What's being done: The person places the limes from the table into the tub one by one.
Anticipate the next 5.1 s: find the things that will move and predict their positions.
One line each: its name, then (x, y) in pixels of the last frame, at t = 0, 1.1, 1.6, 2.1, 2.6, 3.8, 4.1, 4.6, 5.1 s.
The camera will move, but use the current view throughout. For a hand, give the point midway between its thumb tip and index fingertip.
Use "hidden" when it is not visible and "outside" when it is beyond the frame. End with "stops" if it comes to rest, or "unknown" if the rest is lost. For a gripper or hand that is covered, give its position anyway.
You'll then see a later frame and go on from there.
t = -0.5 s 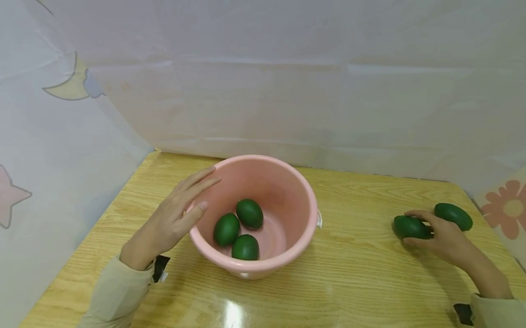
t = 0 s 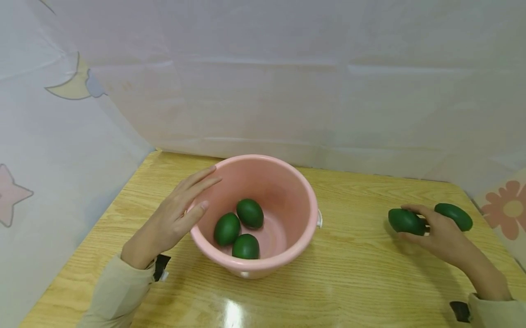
green lime: (407, 222) (383, 212) (373, 210) (361, 203) (347, 202) (304, 203) (295, 204) (283, 203) (274, 206)
right hand: (407, 223) (384, 214) (374, 215) (361, 209) (348, 208) (304, 209) (296, 211) (283, 210) (272, 213)

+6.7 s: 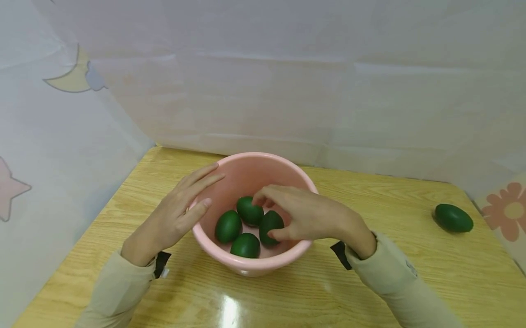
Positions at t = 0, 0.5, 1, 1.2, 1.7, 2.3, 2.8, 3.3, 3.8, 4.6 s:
right hand: (267, 222) (265, 219) (272, 211) (280, 205) (298, 202) (327, 193) (344, 193) (357, 196) (366, 199) (390, 203)

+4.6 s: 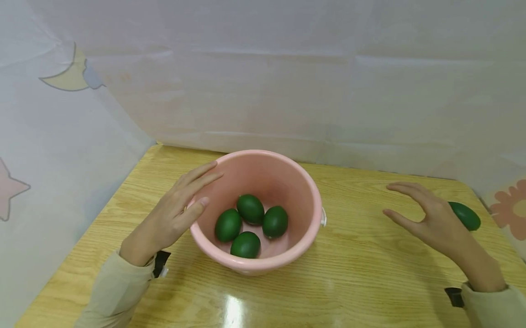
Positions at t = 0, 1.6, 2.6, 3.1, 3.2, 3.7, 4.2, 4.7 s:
green lime: (463, 216) (463, 216) (463, 216) (463, 216) (463, 216) (460, 216) (454, 220) (449, 220)
right hand: (393, 202) (426, 202) (446, 203) (451, 205) (452, 206) (455, 211) (448, 217) (444, 219)

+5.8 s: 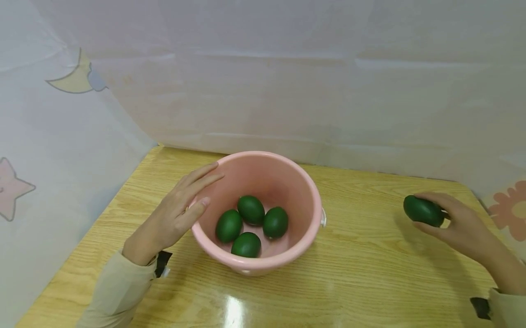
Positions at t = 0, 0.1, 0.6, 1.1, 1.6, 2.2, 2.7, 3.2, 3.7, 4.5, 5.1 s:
green lime: (423, 211) (420, 211) (405, 204) (396, 204) (387, 206) (372, 207) (358, 203) (339, 195) (312, 197) (285, 201) (273, 207)
right hand: (421, 212) (418, 211) (402, 207) (394, 207) (386, 210) (373, 214) (359, 210) (335, 203) (309, 204) (281, 208) (268, 213)

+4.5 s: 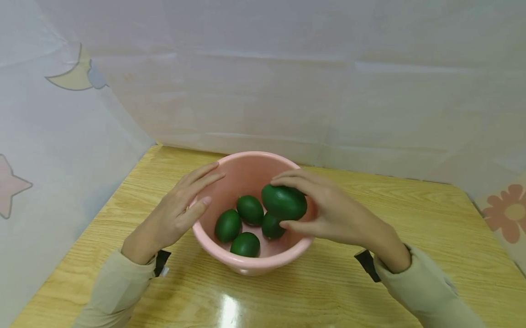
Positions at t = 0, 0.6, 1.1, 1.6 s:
green lime: (284, 201) (272, 208) (271, 219) (272, 246)
right hand: (282, 208) (269, 213) (267, 224) unknown

